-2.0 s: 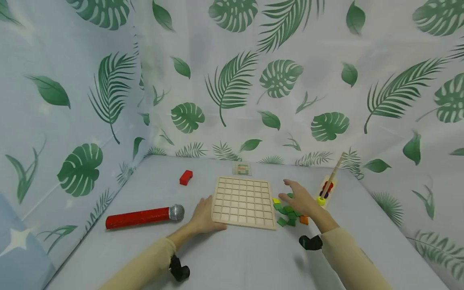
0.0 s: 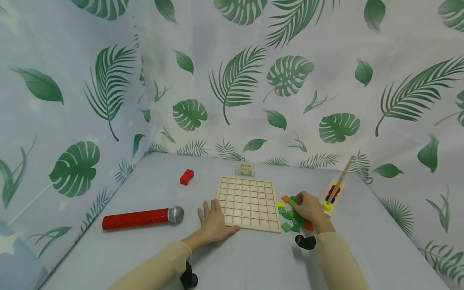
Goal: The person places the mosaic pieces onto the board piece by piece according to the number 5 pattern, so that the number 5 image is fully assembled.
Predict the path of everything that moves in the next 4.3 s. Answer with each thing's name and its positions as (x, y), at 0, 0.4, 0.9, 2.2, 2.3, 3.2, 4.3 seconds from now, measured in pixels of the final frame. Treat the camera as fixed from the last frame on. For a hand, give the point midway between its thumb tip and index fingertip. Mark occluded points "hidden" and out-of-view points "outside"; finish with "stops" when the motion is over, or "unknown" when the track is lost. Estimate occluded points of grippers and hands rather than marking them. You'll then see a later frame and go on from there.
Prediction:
light green square tile: hidden hidden (293, 203) (265, 192) (263, 191) stops
right hand: (302, 203) (301, 203) (302, 202) (273, 190) (272, 189) (272, 188) (294, 204)

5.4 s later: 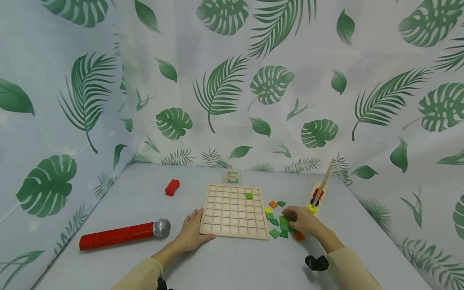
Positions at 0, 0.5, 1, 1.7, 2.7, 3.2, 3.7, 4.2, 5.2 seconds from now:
light green square tile: (283, 219) (281, 217) (280, 212) (270, 199) (243, 192) (240, 194) stops
right hand: (291, 218) (289, 216) (287, 210) (277, 197) (249, 191) (246, 192) (250, 189) (273, 193) (304, 208)

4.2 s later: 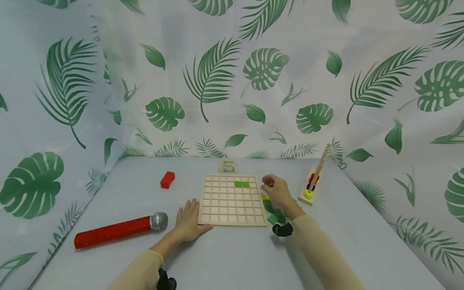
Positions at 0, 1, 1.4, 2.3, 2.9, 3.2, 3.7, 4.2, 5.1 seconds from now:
light green square tile: (292, 202) (292, 202) (291, 201) (286, 200) (279, 191) (266, 188) (246, 185) (235, 186) (231, 186)
right hand: (270, 182) (301, 195) (300, 198) (293, 198) (287, 189) (274, 185) (255, 182) (243, 182) (238, 183)

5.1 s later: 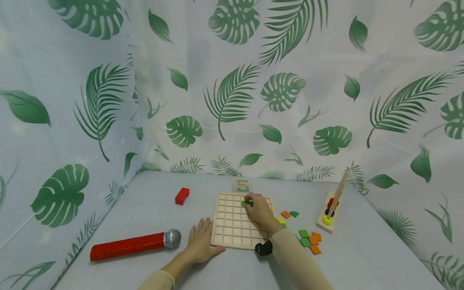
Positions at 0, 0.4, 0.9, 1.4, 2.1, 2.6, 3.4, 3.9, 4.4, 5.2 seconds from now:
dark green quarter-circle tile: (294, 213) (294, 213) hidden hidden (294, 214) (295, 214) (284, 206) (263, 203) (245, 202) (238, 202)
right hand: (252, 202) (258, 200) (279, 202) (299, 207) (301, 213) (301, 212) (289, 204) (269, 201) (251, 200) (244, 199)

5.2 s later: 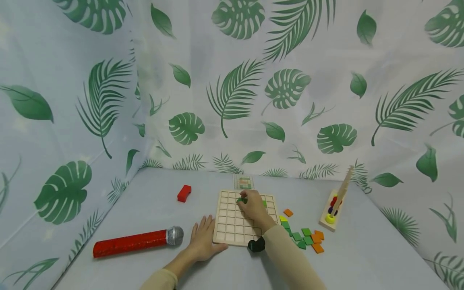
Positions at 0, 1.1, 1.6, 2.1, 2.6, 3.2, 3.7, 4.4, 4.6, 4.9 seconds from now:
orange square tile: (288, 213) (288, 213) (288, 212) (288, 212) (289, 212) (278, 206) (259, 205) (242, 206) stops
right hand: (247, 198) (270, 197) (288, 204) (297, 212) (298, 210) (287, 204) (267, 203) (251, 204) stops

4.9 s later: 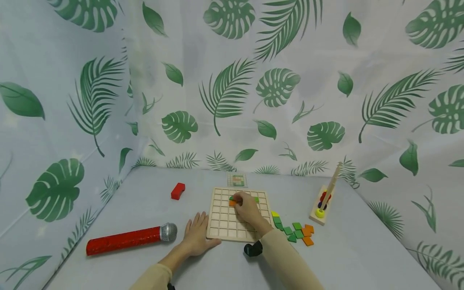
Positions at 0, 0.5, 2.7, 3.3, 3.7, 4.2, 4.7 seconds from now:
orange square tile: (309, 228) (309, 228) (309, 228) (311, 227) (312, 226) (308, 220) (291, 215)
right hand: (242, 200) (244, 200) (321, 225) (320, 227) (322, 225) (317, 219) (299, 214)

